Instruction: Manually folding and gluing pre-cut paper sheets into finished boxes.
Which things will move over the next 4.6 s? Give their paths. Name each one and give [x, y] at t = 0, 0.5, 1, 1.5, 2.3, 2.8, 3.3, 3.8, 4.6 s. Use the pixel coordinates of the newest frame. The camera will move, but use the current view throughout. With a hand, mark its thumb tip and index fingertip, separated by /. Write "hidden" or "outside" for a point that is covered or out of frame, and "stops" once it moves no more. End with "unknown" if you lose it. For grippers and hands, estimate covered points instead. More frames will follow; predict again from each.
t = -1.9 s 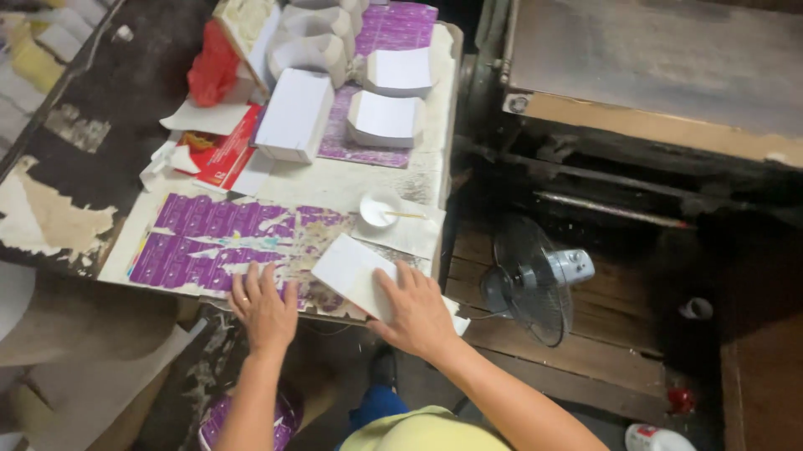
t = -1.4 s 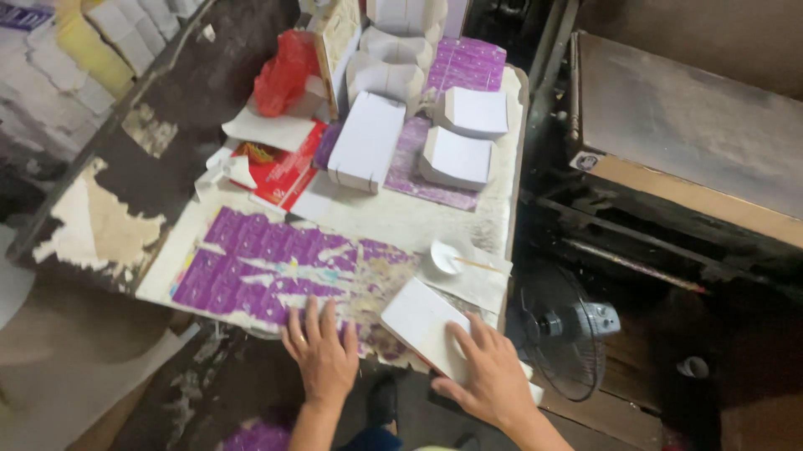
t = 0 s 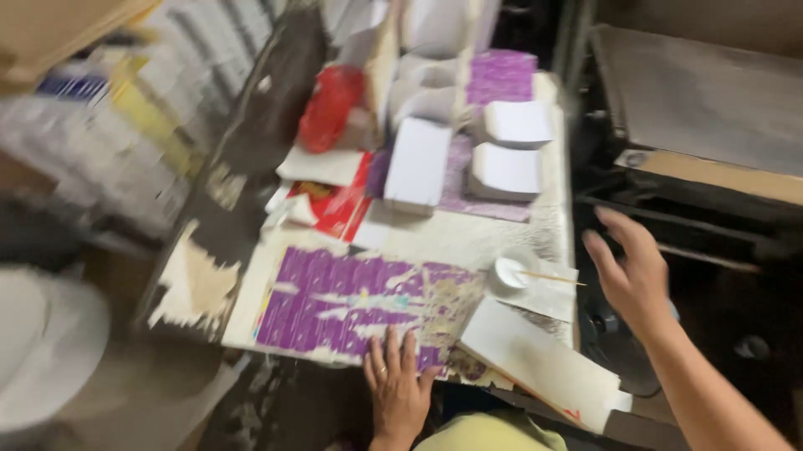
stack of folded white paper trays: [516, 124] [516, 124] [509, 124] [531, 103] [431, 71] stops
stack of folded white paper trays: [504, 172] [504, 172] [504, 172] [504, 172] [504, 172] [504, 172] [504, 172] [505, 172] [515, 113]
left hand: [436, 366]/[407, 332] [413, 367]/[404, 344] [410, 360]/[409, 347] [412, 373]/[412, 349] [422, 365]/[420, 353] [422, 378]/[417, 355] [432, 376]/[413, 343] [429, 376]/[411, 342] [419, 369]/[415, 353]
right hand: [589, 238]/[603, 213] [557, 124]/[556, 142] [529, 126]/[536, 142] [551, 103]/[550, 108] [442, 58]/[451, 64] [460, 45]/[480, 46] [544, 161]/[559, 164] [520, 184]/[538, 181] [521, 119]/[527, 123]

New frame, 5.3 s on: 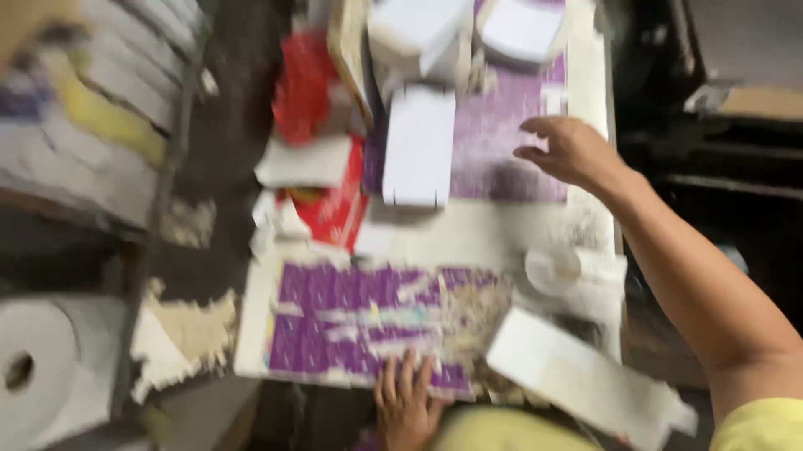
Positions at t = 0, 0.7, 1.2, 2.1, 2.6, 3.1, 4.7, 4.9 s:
long white carton with red side: [581, 377] [581, 377] [552, 384] [571, 124] [574, 137] stops
left hand: [450, 396]/[428, 356] [452, 389]/[433, 347] [451, 393]/[429, 351] [452, 403]/[428, 360] [402, 420]/[369, 403] outside unknown
right hand: [519, 154]/[528, 127] [554, 419]/[568, 339] [561, 419]/[566, 350] [559, 142]/[581, 100] [505, 353]/[489, 332] [474, 398]/[468, 391] [446, 392]/[451, 372] [441, 348]/[441, 341]

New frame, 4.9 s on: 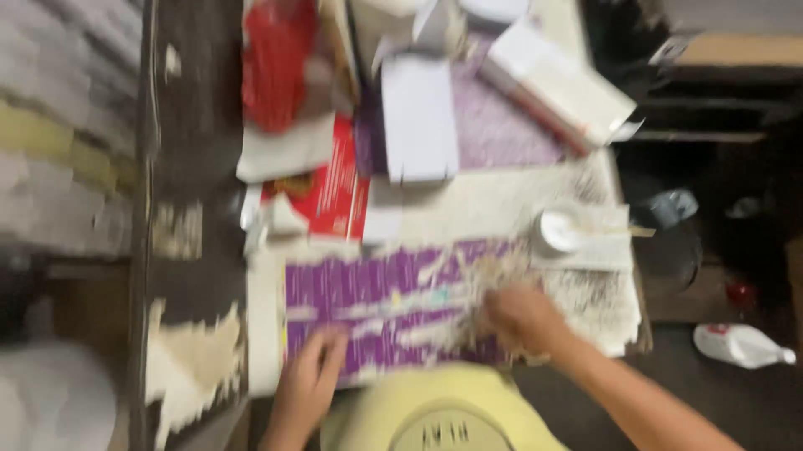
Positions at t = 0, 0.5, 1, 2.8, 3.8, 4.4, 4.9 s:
white pre-cut paper sheet: [419, 118] [420, 120] [435, 204] [430, 257] [431, 250] [435, 246] [436, 252]
left hand: [340, 350]/[342, 341] [354, 330]/[352, 322] [348, 311]/[345, 297] [411, 303]/[407, 295] [419, 302]/[417, 293] stops
right hand: [488, 313]/[486, 306] [432, 176]/[429, 161] [456, 258]/[450, 244] unknown

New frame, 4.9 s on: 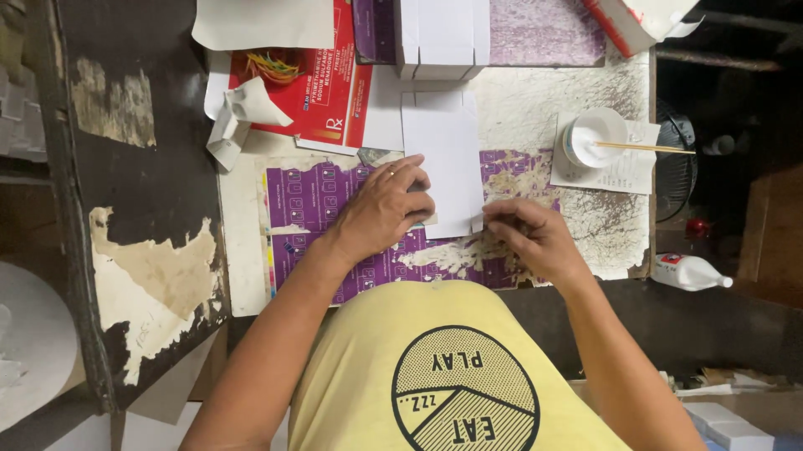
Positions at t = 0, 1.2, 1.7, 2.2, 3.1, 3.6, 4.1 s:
left hand: [424, 217]/[426, 211] [422, 212]/[431, 213] [408, 209]/[451, 215] [411, 214]/[457, 218] [411, 215]/[460, 217] [423, 211]/[464, 215] [419, 209]/[464, 214]
right hand: [493, 228]/[487, 212] [465, 217]/[475, 204] [474, 217]/[472, 209] [474, 219]/[471, 214] [475, 214]/[491, 205] [551, 192]/[556, 173] [589, 179]/[593, 133]

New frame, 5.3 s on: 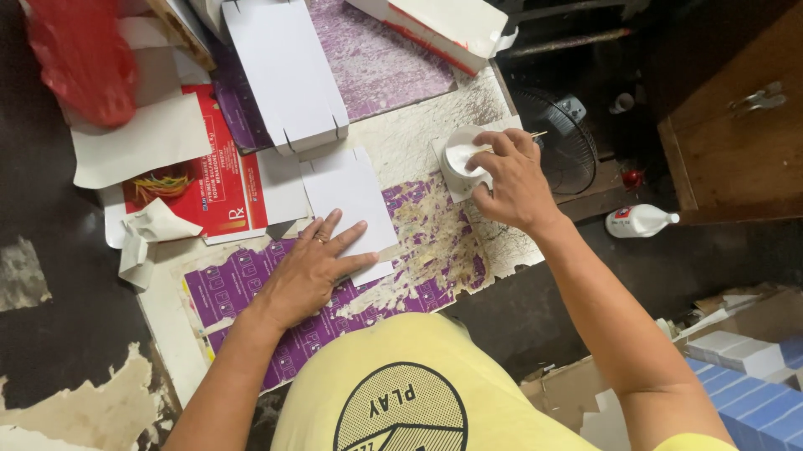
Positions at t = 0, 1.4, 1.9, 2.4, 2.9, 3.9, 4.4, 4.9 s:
left hand: [342, 265]/[377, 258] [327, 264]/[369, 258] [330, 263]/[370, 258] [330, 261]/[369, 258] [326, 267]/[367, 257] [329, 265]/[368, 257] [329, 265]/[368, 258] [323, 268]/[370, 256]
right hand: [482, 191]/[474, 171] [416, 284]/[385, 266] [412, 284]/[384, 264] [412, 281]/[387, 263] [393, 294]/[363, 278] [382, 301]/[351, 284] [384, 301]/[356, 288] [377, 289]/[377, 249]

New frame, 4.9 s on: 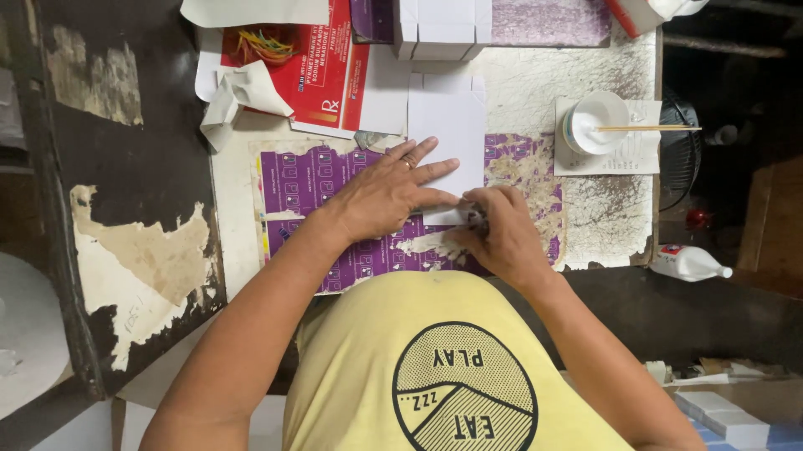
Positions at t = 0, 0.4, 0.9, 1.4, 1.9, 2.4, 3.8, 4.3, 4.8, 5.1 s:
white pre-cut paper sheet: [448, 148] [448, 148] [450, 150] [449, 145] [451, 145] [453, 140] [449, 129] [436, 125] [450, 146] [438, 169]
left hand: [406, 198]/[458, 202] [407, 200]/[457, 201] [414, 204]/[454, 202] [409, 207]/[460, 204] [411, 205]/[456, 185] [426, 241]/[445, 213] [407, 225]/[424, 185] [404, 215]/[411, 187] [466, 273]/[446, 216] [462, 280]/[441, 228]
right hand: [453, 237]/[470, 197] [451, 235]/[457, 193] [459, 235]/[442, 199] [460, 220]/[472, 184] [458, 210]/[485, 160] [454, 207]/[488, 151] [484, 194]/[519, 162] [461, 193]/[503, 151] [468, 211]/[513, 166] [490, 219]/[541, 178]

